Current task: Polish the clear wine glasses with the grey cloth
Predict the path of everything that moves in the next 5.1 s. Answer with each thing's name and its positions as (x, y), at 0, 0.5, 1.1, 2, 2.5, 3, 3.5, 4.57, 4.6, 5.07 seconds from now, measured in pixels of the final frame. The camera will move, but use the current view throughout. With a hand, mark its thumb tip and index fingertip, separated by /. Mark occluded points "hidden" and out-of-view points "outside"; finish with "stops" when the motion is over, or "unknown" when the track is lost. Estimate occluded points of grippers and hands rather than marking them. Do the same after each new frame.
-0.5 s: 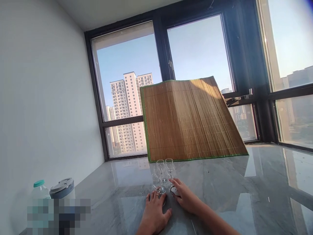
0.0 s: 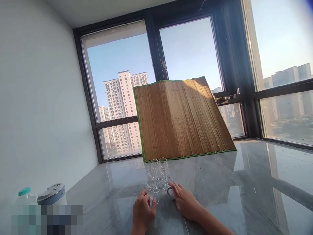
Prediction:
grey cloth: (168, 191) (169, 193) (171, 190) (182, 173) (184, 174) (189, 174) (190, 175) (184, 178) (184, 178) (196, 172)
clear wine glass: (152, 187) (151, 187) (151, 189) (160, 180) (173, 169) (179, 178) (180, 178) (179, 172) (179, 172) (192, 167)
left hand: (153, 197)/(152, 207) (150, 194)/(148, 199) (152, 194)/(153, 198) (163, 189)/(164, 189) (173, 178)/(174, 181) (172, 183)/(175, 180) (176, 183)/(179, 183) (181, 181)/(180, 176) (180, 180)/(180, 176) (163, 178)/(166, 182)

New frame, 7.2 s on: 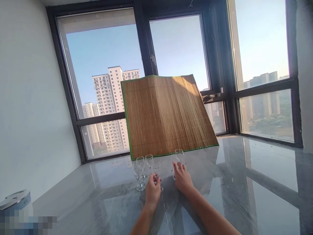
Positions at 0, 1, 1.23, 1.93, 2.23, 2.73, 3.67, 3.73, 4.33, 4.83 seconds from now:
grey cloth: (174, 174) (172, 178) (170, 180) (170, 173) (174, 172) (169, 179) (168, 177) (168, 177) (184, 169) (177, 171)
clear wine glass: (156, 174) (158, 175) (157, 175) (162, 181) (165, 178) (164, 179) (167, 169) (169, 170) (185, 164) (187, 166)
left hand: (159, 176)/(158, 176) (160, 178)/(160, 177) (159, 180)/(159, 178) (160, 186)/(165, 183) (156, 183)/(162, 180) (155, 182)/(161, 180) unknown
right hand: (180, 177)/(173, 163) (176, 180)/(173, 167) (176, 182)/(170, 168) (176, 175)/(168, 163) (177, 172)/(173, 163) (171, 178)/(168, 166) (165, 175)/(168, 167) (166, 175)/(170, 166) (184, 168)/(190, 160) (175, 170)/(181, 163)

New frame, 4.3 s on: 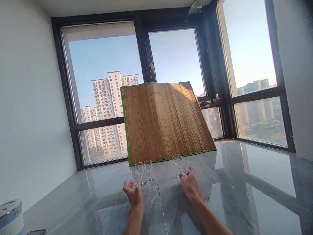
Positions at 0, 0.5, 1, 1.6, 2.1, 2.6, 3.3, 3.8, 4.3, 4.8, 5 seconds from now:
grey cloth: (183, 175) (177, 177) (162, 187) (167, 184) (168, 179) (162, 193) (172, 181) (170, 186) (169, 182) (159, 187) (166, 180)
clear wine glass: (137, 181) (139, 180) (152, 186) (158, 185) (156, 179) (159, 184) (171, 172) (171, 170) (170, 167) stops
clear wine glass: (139, 172) (139, 172) (139, 172) (139, 172) (139, 172) (139, 172) (139, 172) (140, 172) (139, 177) (155, 183) (158, 184)
left hand: (137, 179)/(126, 181) (141, 182)/(137, 178) (154, 192)/(160, 185) (150, 192)/(155, 179) (153, 187)/(153, 180) (157, 195)/(159, 177) (141, 180)/(136, 176) (142, 178)/(137, 174) (144, 181)/(143, 181) (154, 186)/(157, 187) (153, 189)/(158, 187)
right hand: (183, 174)/(188, 166) (174, 176)/(180, 169) (164, 188)/(161, 180) (166, 186)/(167, 175) (167, 177)/(170, 172) (162, 197)/(161, 181) (172, 181)/(175, 172) (173, 188)/(170, 181) (172, 184)/(168, 172) (161, 192)/(155, 179) (166, 181)/(163, 172)

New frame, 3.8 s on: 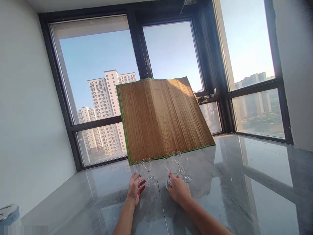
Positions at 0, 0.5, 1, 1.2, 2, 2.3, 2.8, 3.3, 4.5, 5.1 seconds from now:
grey cloth: (169, 183) (169, 179) (158, 184) (165, 177) (164, 184) (168, 180) (169, 174) (159, 203) (167, 188) (167, 188)
clear wine glass: (138, 171) (138, 175) (154, 180) (156, 182) (156, 184) (154, 179) (153, 178) (154, 181) (173, 171) (175, 171)
left hand: (142, 177)/(137, 172) (144, 179)/(142, 180) (154, 184)/(156, 185) (153, 186)/(158, 184) (150, 184)/(154, 183) (153, 184)/(153, 182) (158, 192)/(160, 178) (140, 184)/(141, 178) (147, 182)/(150, 180) (155, 186)/(155, 181)
right hand: (172, 185)/(169, 177) (172, 181)/(167, 169) (161, 189)/(154, 177) (165, 179)/(162, 170) (163, 183)/(163, 172) (166, 174)/(166, 167) (167, 171)/(170, 165) (162, 204)/(152, 195) (171, 190)/(168, 186) (170, 189)/(168, 186)

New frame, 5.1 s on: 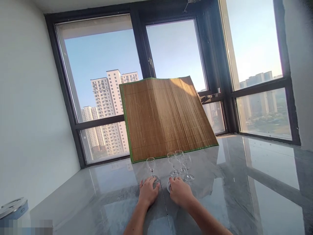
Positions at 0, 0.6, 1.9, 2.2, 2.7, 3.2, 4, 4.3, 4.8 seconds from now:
grey cloth: (169, 187) (168, 190) (167, 177) (167, 176) (203, 157) (202, 163) stops
clear wine glass: (152, 168) (152, 170) (162, 176) (161, 178) (173, 188) (185, 192) (172, 182) (156, 170) (145, 171)
left hand: (158, 184)/(158, 180) (156, 178)/(148, 167) (156, 184)/(161, 172) (158, 183)/(163, 174) (175, 187)/(172, 177) (183, 194)/(179, 181) (175, 196)/(175, 185) (158, 186)/(158, 179) (152, 183)/(150, 179)
right hand: (173, 188)/(170, 185) (174, 194)/(165, 179) (172, 181)/(167, 169) (168, 180)/(166, 168) (199, 155)/(207, 151) (202, 163)/(207, 160) (202, 163)/(206, 161) stops

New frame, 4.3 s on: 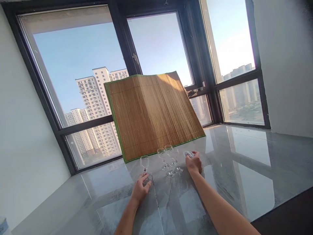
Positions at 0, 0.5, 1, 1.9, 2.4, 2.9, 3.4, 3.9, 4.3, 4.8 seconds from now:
clear wine glass: (162, 159) (162, 159) (162, 159) (164, 158) (150, 163) (123, 177) (122, 178) (122, 182) stops
clear wine glass: (168, 164) (168, 164) (168, 164) (168, 163) (153, 173) (128, 191) (128, 190) (130, 192) (130, 192) hidden
clear wine glass: (145, 168) (135, 170) (129, 170) (134, 167) stops
left hand: (150, 182)/(150, 175) (145, 180)/(143, 176) (140, 180)/(136, 178) (165, 155)/(163, 153) (150, 162)/(149, 163) (123, 176)/(124, 178) (124, 177)/(124, 178) (120, 175)/(124, 171) (163, 149)/(159, 147) (169, 155)/(168, 154)

